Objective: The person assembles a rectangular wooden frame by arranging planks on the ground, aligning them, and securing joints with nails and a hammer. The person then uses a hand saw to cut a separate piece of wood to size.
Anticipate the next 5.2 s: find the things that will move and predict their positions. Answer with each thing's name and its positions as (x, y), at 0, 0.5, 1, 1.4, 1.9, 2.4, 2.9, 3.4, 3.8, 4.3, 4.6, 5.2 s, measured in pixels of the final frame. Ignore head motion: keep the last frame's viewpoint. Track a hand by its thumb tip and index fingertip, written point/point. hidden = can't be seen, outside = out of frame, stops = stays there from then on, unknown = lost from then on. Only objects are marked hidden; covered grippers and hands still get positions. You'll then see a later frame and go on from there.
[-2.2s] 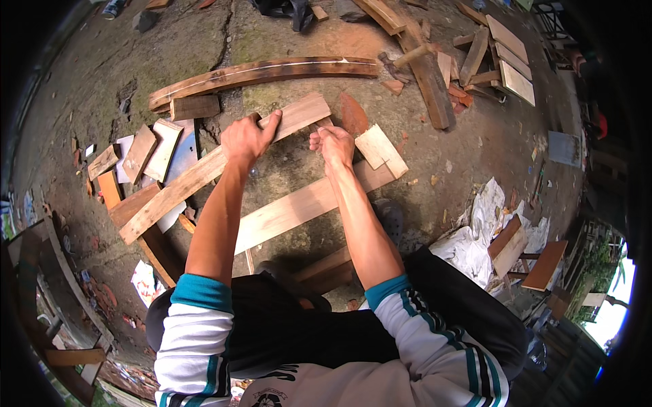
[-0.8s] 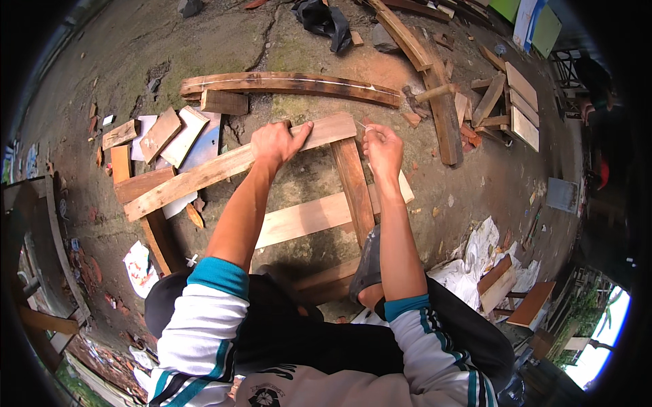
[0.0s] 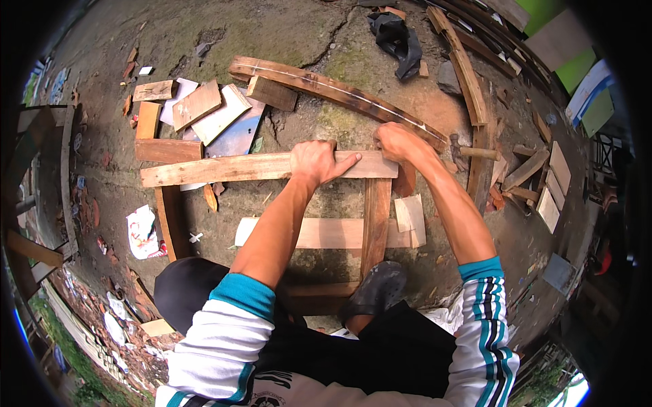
long light-brown wooden plank: (267, 166) (264, 166) (267, 163) (263, 164) (248, 160) (249, 164) (238, 159) (240, 157) (255, 155) (246, 160) stops
left hand: (360, 159)/(329, 157) (359, 158)/(328, 158) (366, 157)/(334, 157) (365, 154)/(338, 148) (340, 138)/(333, 132) (255, 132)/(232, 121) (146, 159)/(143, 175) (165, 149)/(168, 166) (164, 152)/(167, 164) (158, 154)/(160, 156) stops
right hand: (385, 144)/(385, 145) (392, 144)/(390, 144) (393, 145)/(393, 146) (402, 149)/(397, 145) (353, 161)/(353, 140) (340, 176)/(346, 151) (349, 175)/(359, 154) (344, 168)/(356, 155) (204, 200)/(204, 194) (183, 173)/(183, 168) (185, 177)/(184, 171) (184, 171)/(185, 162)

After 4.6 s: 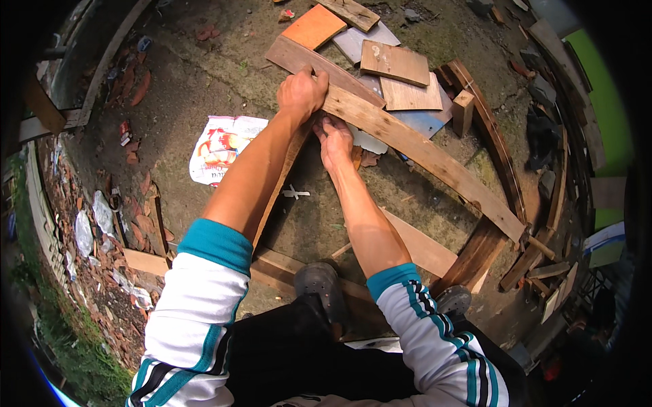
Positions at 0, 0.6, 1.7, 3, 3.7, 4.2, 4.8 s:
right hand: (324, 119)/(325, 111) (327, 112)/(330, 103) (325, 123)/(326, 115) (336, 105)/(336, 99) (324, 129)/(323, 124) (335, 107)/(339, 99) (335, 105)/(338, 101)

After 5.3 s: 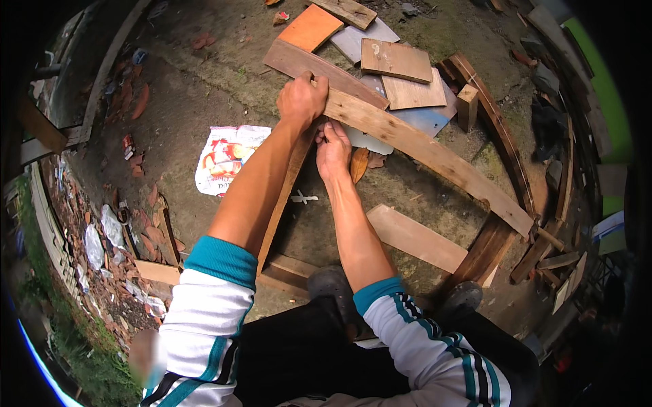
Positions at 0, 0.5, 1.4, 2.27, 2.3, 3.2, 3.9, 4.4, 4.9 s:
long light-brown wooden plank: (434, 155) (439, 155) (438, 153) (438, 157) (438, 156) (448, 157) stops
small metal nail: hidden (327, 126) hidden hidden hidden (364, 87) hidden hidden (358, 62)
right hand: (326, 123)/(323, 117) (325, 135)/(326, 127) (328, 121)/(327, 117) (331, 129)/(328, 123) (331, 129)/(328, 123) (368, 80)/(369, 78) (338, 79)/(341, 76) (338, 72)/(344, 71) (363, 51)/(363, 53)

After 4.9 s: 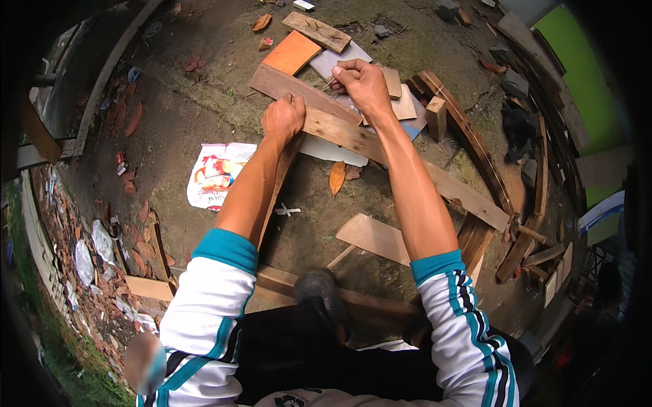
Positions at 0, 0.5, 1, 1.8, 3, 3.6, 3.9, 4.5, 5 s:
long light-brown wooden plank: (416, 163) (417, 162) (423, 184) hidden (619, 160) (565, 227) (565, 244) (546, 260) (546, 257)
left hand: (296, 97)/(290, 103) (283, 88)/(270, 92) (239, 89)/(223, 100) unknown
right hand: (334, 72)/(335, 74) (460, 188)/(461, 193) (484, 189)/(481, 192) (618, 287)/(605, 288) (591, 202)/(588, 208) (579, 204)/(576, 201) (580, 208)/(577, 203) (562, 209)/(559, 203) (566, 211)/(563, 204)

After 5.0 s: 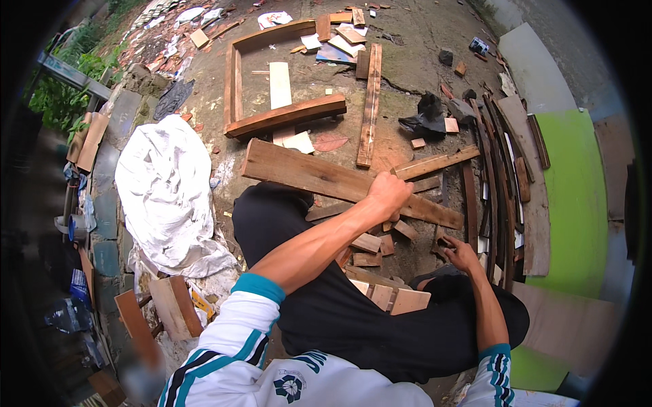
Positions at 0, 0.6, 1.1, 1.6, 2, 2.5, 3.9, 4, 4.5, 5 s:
long light-brown wooden plank: (357, 186) (368, 156) (418, 139) (413, 162) (404, 163) (396, 162) (395, 155) (396, 147) (406, 143) (426, 114)
left hand: (391, 212)/(400, 193) (394, 211)/(402, 188) (395, 94)/(357, 66) (443, 144)/(395, 110) (425, 126)/(382, 108) (409, 107)/(369, 107) (313, 99)/(371, 95) (323, 96)/(372, 91) (433, 151)/(395, 128) (434, 131)/(427, 93)
right hand: (447, 247)/(448, 240) (416, 238)/(427, 207) (434, 238)/(443, 213) (405, 249)/(411, 220) (406, 250)/(407, 222) (410, 244)/(406, 227) (421, 227)/(441, 207) (417, 227)/(436, 203) (398, 214)/(422, 188) (416, 208)/(423, 207)

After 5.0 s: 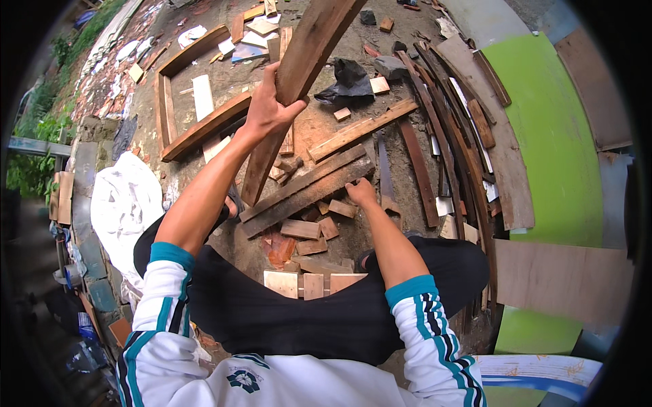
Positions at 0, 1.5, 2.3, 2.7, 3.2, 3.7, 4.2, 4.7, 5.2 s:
long light-brown wooden plank: (290, 86) (273, 158) (269, 166) (306, 181) (299, 181) (269, 172) (259, 184) (262, 182) (261, 196)
narrow brown wooden batten: (363, 128) (456, 160) (442, 161) stops
dark weathered grooved beam: (308, 191) (308, 191) (308, 191) (308, 191) (308, 191) (305, 186) (304, 193) (296, 172) (286, 174)
left hand: (306, 100)/(285, 64) (266, 175)/(275, 140) (266, 184)/(275, 148) (302, 193)/(313, 165) (301, 193)/(310, 165) (268, 192)/(269, 152) (249, 209)/(248, 172) (254, 204)/(258, 169) (256, 210)/(260, 178)
right hand: (348, 183)/(360, 179) (469, 196)/(467, 210) (374, 199)/(383, 195) (383, 218)/(390, 217) (377, 202)/(387, 188) (319, 175)/(311, 165) (332, 192)/(319, 168) (325, 182)/(321, 167) (338, 187)/(331, 172)

